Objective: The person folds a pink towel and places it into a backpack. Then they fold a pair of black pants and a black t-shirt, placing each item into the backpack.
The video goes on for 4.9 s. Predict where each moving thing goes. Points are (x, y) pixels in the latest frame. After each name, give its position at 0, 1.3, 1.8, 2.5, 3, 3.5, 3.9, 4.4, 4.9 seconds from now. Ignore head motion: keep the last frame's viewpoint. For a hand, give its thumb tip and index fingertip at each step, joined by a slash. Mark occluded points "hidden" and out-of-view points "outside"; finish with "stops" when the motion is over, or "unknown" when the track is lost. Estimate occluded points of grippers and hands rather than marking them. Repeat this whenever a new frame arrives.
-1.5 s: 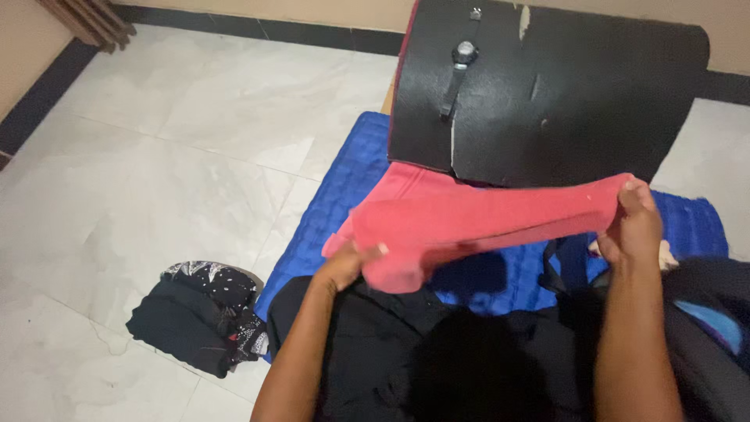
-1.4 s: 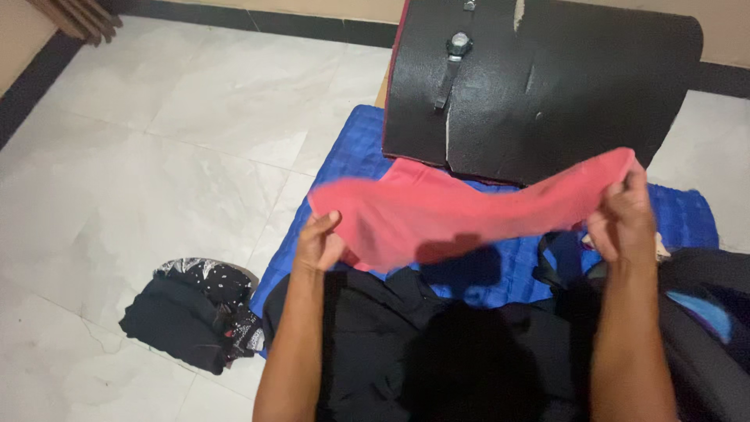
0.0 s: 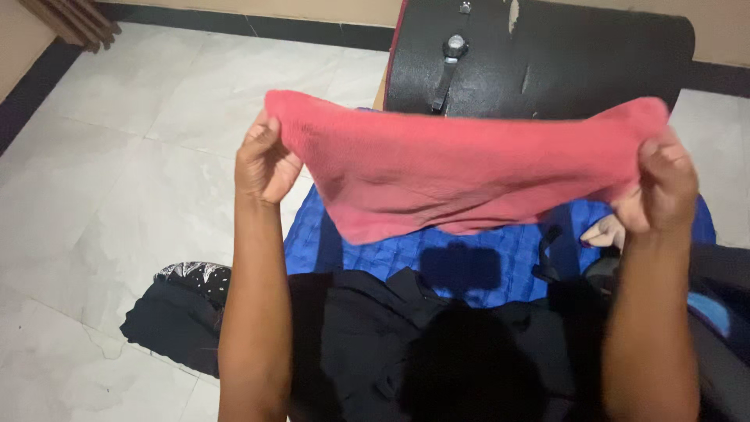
pink towel: (457, 168) (475, 148) (482, 119) (458, 129) (466, 139) (431, 269) (429, 265) (431, 244) (439, 222)
left hand: (277, 117)/(290, 103) (284, 86)/(281, 61) (287, 35)/(285, 21) (265, 66)/(265, 60) (254, 103)/(256, 101) (285, 272)/(286, 270) (305, 217)/(305, 220) (355, 234)/(337, 235) (353, 213)/(345, 207)
right hand: (623, 157)/(619, 136) (680, 87)/(692, 41) (716, 75)/(691, 64) (675, 81)/(661, 73) (696, 113)/(694, 111) (584, 343)/(572, 326) (555, 257)/(555, 259) (500, 256)/(528, 255) (524, 230)/(533, 226)

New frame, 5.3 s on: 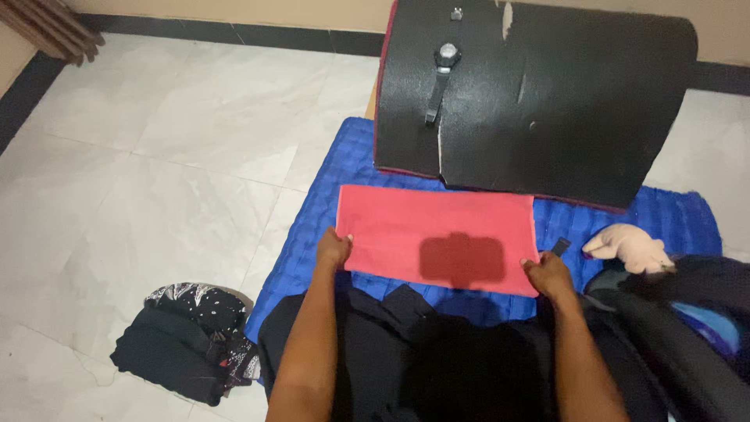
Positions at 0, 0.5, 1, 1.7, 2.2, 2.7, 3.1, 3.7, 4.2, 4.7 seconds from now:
left hand: (351, 239)/(337, 241) (354, 258)/(354, 240) (351, 254)/(350, 246) (344, 254)/(340, 251) (342, 252)/(338, 250) (335, 239)/(331, 241) (340, 204)/(334, 200) (342, 205)/(338, 209) (353, 208)/(349, 207) (370, 204)/(362, 198)
right hand: (520, 264)/(531, 269) (511, 282)/(507, 262) (520, 260)/(537, 259) (520, 271)/(538, 261) (501, 286)/(512, 282) (498, 304)/(496, 289) (528, 250)/(530, 253) (524, 251)/(523, 248) (529, 251)/(539, 249) (523, 249)/(539, 239)

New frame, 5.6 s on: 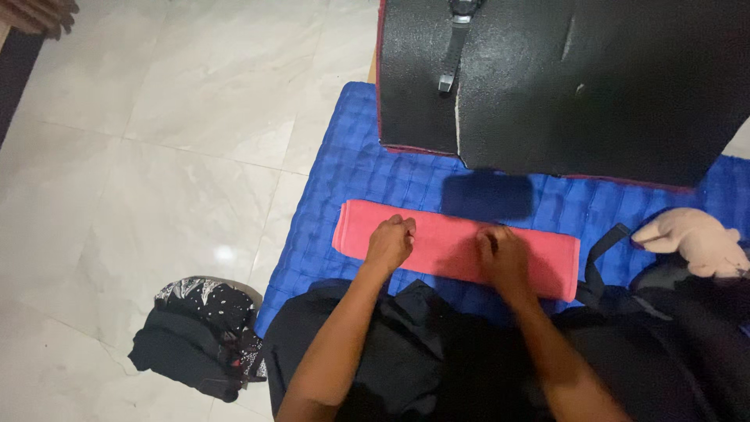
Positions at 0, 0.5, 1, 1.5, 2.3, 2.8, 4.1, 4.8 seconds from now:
pink towel: (454, 249) (454, 249) (453, 248) (448, 247) (449, 243) (447, 249) (455, 241) (438, 242)
left hand: (407, 236)/(409, 232) (327, 196)/(332, 205) (427, 244)/(424, 211) (353, 213)/(334, 195) (415, 231)/(403, 202) (475, 278)/(475, 242) (443, 235)/(456, 222) (426, 232)/(408, 211)
right hand: (482, 236)/(484, 234) (613, 219)/(611, 216) (413, 245)/(425, 217) (513, 235)/(541, 222) (536, 247)/(573, 249) (551, 244)/(555, 245) (504, 246)/(509, 228) (465, 273)/(487, 238)

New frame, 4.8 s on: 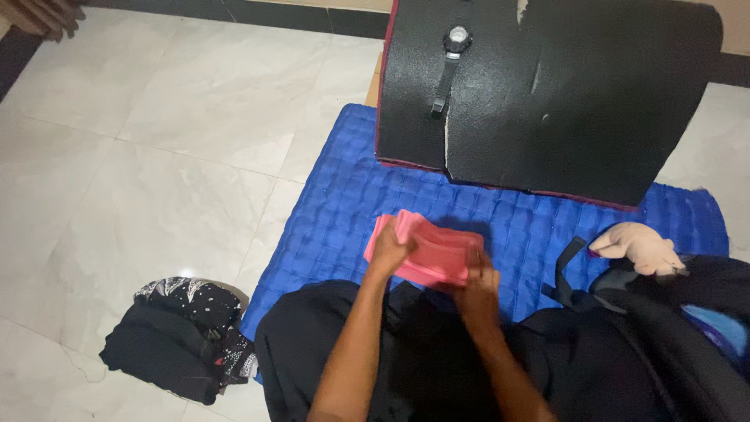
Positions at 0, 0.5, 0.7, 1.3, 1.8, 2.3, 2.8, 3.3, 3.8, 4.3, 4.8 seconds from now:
pink towel: (428, 250) (428, 250) (427, 257) (427, 254) (430, 255) (429, 256) (433, 263) (479, 328) outside outside outside
gray and black backpack: (683, 340) (683, 340) (683, 340) (683, 340) (683, 340) (683, 340) (683, 340) (683, 340) (683, 340) outside outside
left hand: (417, 239)/(402, 218) (392, 240)/(376, 226) (391, 244)/(378, 228) (393, 244)/(379, 233) (393, 244)/(381, 231) (394, 245)/(380, 230) (396, 249)/(378, 235) (458, 307)/(480, 263) (591, 294)/(630, 287) (694, 419)/(680, 409) outside
right hand: (451, 280)/(473, 247) (429, 274)/(443, 240) (399, 254)/(406, 227) (452, 255)/(471, 242) (492, 255)/(489, 258) (461, 254)/(472, 241) (453, 269)/(459, 262) (493, 316)/(499, 277) outside outside (721, 379)/(724, 344)

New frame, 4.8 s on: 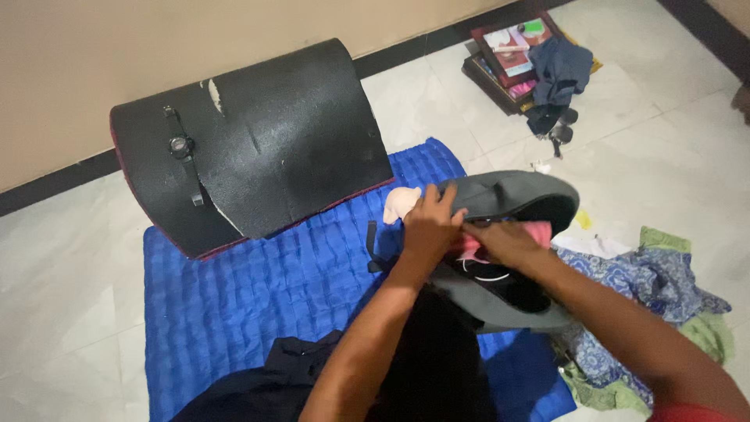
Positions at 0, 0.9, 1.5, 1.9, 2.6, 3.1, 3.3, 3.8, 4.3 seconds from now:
pink towel: (502, 240) (487, 254) (487, 254) (475, 262) (463, 252) (461, 254) (416, 240) stops
gray and black backpack: (502, 250) (502, 258) (481, 251) (488, 269) (484, 262) (490, 260) (492, 255) (491, 254) (464, 227)
left hand: (460, 214)/(450, 190) (447, 203)/(450, 190) (444, 193)/(444, 181) (450, 209)/(456, 193) (459, 270)/(445, 274) (444, 274)/(436, 271) (443, 279)/(442, 263) (434, 282)/(435, 274) (401, 267)/(403, 265)
right hand: (481, 255)/(470, 232) (539, 244)/(555, 230) (535, 241)/(545, 237) (487, 240)/(486, 231) (469, 274)/(465, 243) (490, 264)/(487, 239) (509, 249)/(517, 236) (557, 201)/(553, 186) (508, 129)/(499, 120)

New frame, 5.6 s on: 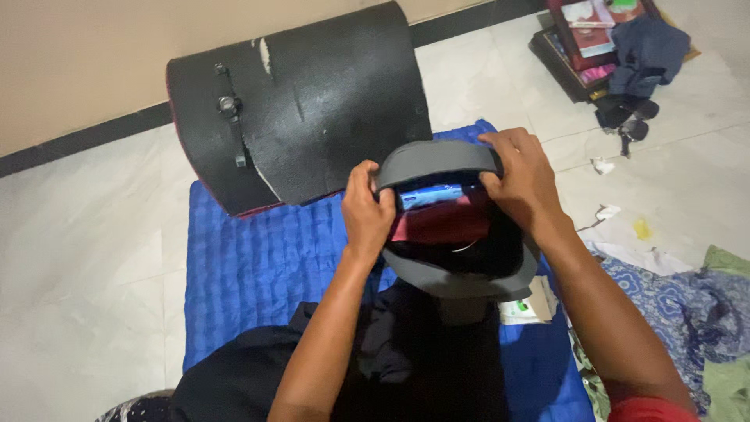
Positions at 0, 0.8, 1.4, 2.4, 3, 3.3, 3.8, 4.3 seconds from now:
gray and black backpack: (455, 225) (459, 244) (404, 237) stops
black pants: hidden hidden outside outside (210, 322) (261, 290) (280, 273) (253, 303)
left hand: (384, 186)/(375, 164) (425, 179)/(416, 153) (270, 308)/(266, 300) outside (212, 313)/(221, 300) (277, 296)/(279, 286) (279, 298)/(281, 283) (227, 322)/(220, 305)
right hand: (485, 173)/(482, 138) (445, 315)/(448, 307) (356, 316)/(355, 311) (351, 295)/(355, 291) (273, 302)/(269, 277) (279, 286)/(278, 270) (303, 308)/(299, 277) (330, 241)/(318, 232)

